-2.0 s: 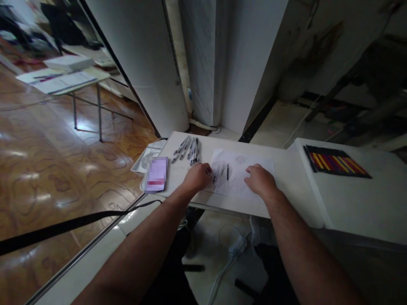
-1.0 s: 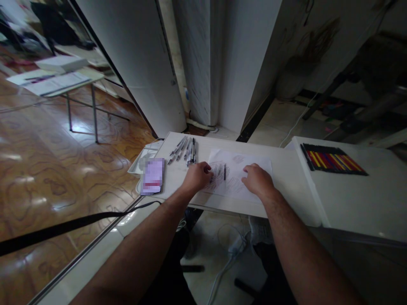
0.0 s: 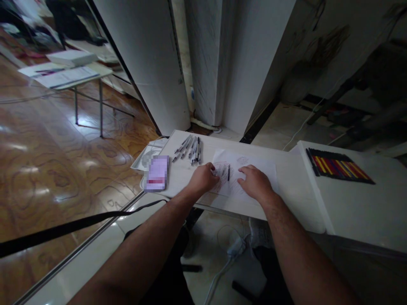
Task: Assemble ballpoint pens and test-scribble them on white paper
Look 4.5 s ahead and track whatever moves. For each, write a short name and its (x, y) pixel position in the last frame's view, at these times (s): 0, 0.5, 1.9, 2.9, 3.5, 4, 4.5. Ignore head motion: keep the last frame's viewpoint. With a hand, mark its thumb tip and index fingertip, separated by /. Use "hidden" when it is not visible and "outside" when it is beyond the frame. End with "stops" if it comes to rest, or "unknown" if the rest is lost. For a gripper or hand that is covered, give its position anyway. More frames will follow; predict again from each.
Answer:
black ink refill: (229, 173) (229, 173) (240, 172) (248, 158) (254, 155) (248, 157) (234, 164)
left hand: (217, 178)/(214, 171) (216, 176)/(213, 170) (211, 174)/(212, 170) (221, 168)/(220, 165) (223, 172)/(224, 169) stops
right hand: (239, 179)/(239, 171) (233, 180)/(229, 173) (243, 178)/(242, 172) (242, 161)/(245, 161) (248, 156)/(251, 156) (242, 159)/(244, 158) (238, 162)/(240, 159)

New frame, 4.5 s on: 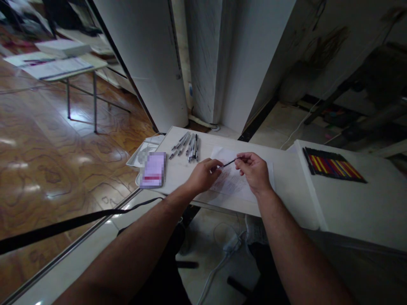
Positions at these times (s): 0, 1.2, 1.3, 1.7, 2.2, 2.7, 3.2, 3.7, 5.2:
black ink refill: (231, 162) (229, 165) (228, 165) (221, 158) (212, 156) (215, 158) (217, 161) (217, 163) (226, 165)
clear pen barrel: hidden hidden hidden hidden (222, 170) (222, 170) (227, 171) (229, 175) (241, 158)
pen tip section: (218, 169) (218, 168) (218, 169) (212, 167) (209, 166) (211, 167) (213, 170) stops
left hand: (219, 171)/(223, 167) (215, 173)/(222, 167) (215, 173)/(222, 168) (214, 169)/(216, 165) (211, 169)/(210, 168) (213, 169)/(212, 170) (215, 173)/(214, 173) (214, 176)/(212, 176) (217, 174)/(218, 171)
right hand: (235, 160)/(237, 156) (234, 162)/(237, 162) (233, 162)/(236, 162) (230, 164)/(231, 161) (223, 173)/(222, 170) (223, 172)/(221, 170) (230, 173)/(228, 172) (231, 177)/(228, 176) (242, 156)/(244, 153)

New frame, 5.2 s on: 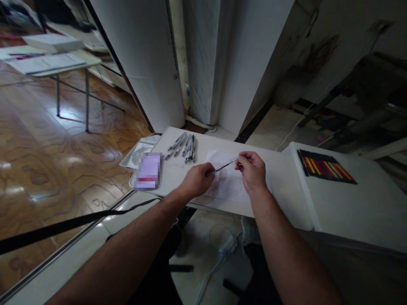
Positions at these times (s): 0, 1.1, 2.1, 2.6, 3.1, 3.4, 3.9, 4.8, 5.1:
black ink refill: (223, 167) (215, 158) (214, 158) (218, 161) (218, 161) (221, 162) stops
clear pen barrel: (238, 159) (218, 171) (222, 160) (225, 158) (225, 157) (238, 152) (242, 151) (237, 153) (236, 154)
right hand: (239, 157)/(241, 155) (222, 173)/(217, 171) (220, 163)/(221, 162) (222, 161)/(223, 161) (222, 161)/(223, 161) (235, 154)/(237, 152) (240, 152)/(242, 150) (233, 156)/(234, 153) (233, 156)/(234, 153)

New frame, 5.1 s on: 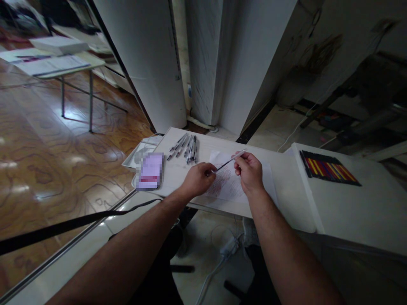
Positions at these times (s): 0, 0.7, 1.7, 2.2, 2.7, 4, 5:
clear pen barrel: (238, 155) (229, 160) (227, 162) stops
right hand: (235, 157)/(237, 154) (227, 161)/(228, 159) (227, 159)/(229, 159) (228, 159)/(230, 160) (233, 157)/(232, 158) stops

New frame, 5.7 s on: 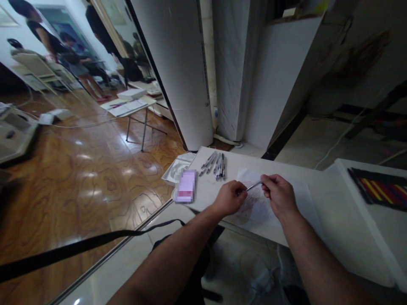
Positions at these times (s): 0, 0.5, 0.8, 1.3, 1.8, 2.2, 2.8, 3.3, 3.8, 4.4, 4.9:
black ink refill: (253, 186) (254, 184) (255, 184) (256, 187) (257, 185) (257, 184) (257, 188) (256, 184) (251, 176) (253, 179) (253, 179)
clear pen barrel: (258, 184) (258, 181) (259, 182) (260, 183) (260, 182) (260, 181) (261, 184) (259, 182) (253, 173) (255, 175) (256, 175)
left hand: (245, 194)/(247, 192) (246, 193)/(248, 192) (246, 193)/(247, 191) (252, 195)/(252, 197) (253, 194)/(251, 197) (252, 193)/(249, 193) (252, 196)/(251, 199) (253, 194)/(250, 195) (251, 188)/(249, 190) (253, 191)/(249, 194) (253, 191)/(250, 193)
right hand: (261, 176)/(263, 180) (263, 176)/(262, 174) (263, 175)/(263, 176) (264, 175)/(262, 174) (264, 176)/(262, 175) (264, 175)/(263, 174) (264, 176)/(264, 177) (264, 175)/(263, 176) (255, 179)/(254, 176) (252, 181)/(253, 182) (252, 180)/(253, 183)

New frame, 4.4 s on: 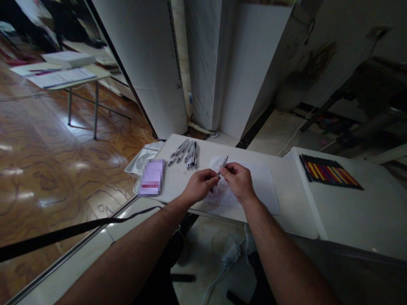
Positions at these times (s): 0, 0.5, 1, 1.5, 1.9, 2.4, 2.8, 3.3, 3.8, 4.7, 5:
black ink refill: (222, 167) (222, 167) (237, 172) (240, 170) (248, 168) (235, 182) (231, 185) stops
clear pen barrel: (224, 163) (225, 163) (240, 165) (243, 169) (254, 167) (241, 181) (237, 184) stops
pen tip section: (218, 176) (217, 176) (231, 183) (235, 175) (236, 169) (224, 184) stops
left hand: (221, 178)/(218, 181) (221, 178)/(219, 181) (216, 188)/(219, 184) unknown
right hand: (220, 168)/(222, 170) (220, 168)/(222, 170) (238, 164)/(245, 162) (239, 171)/(241, 161) (240, 167)/(238, 165) (225, 184)/(225, 183) stops

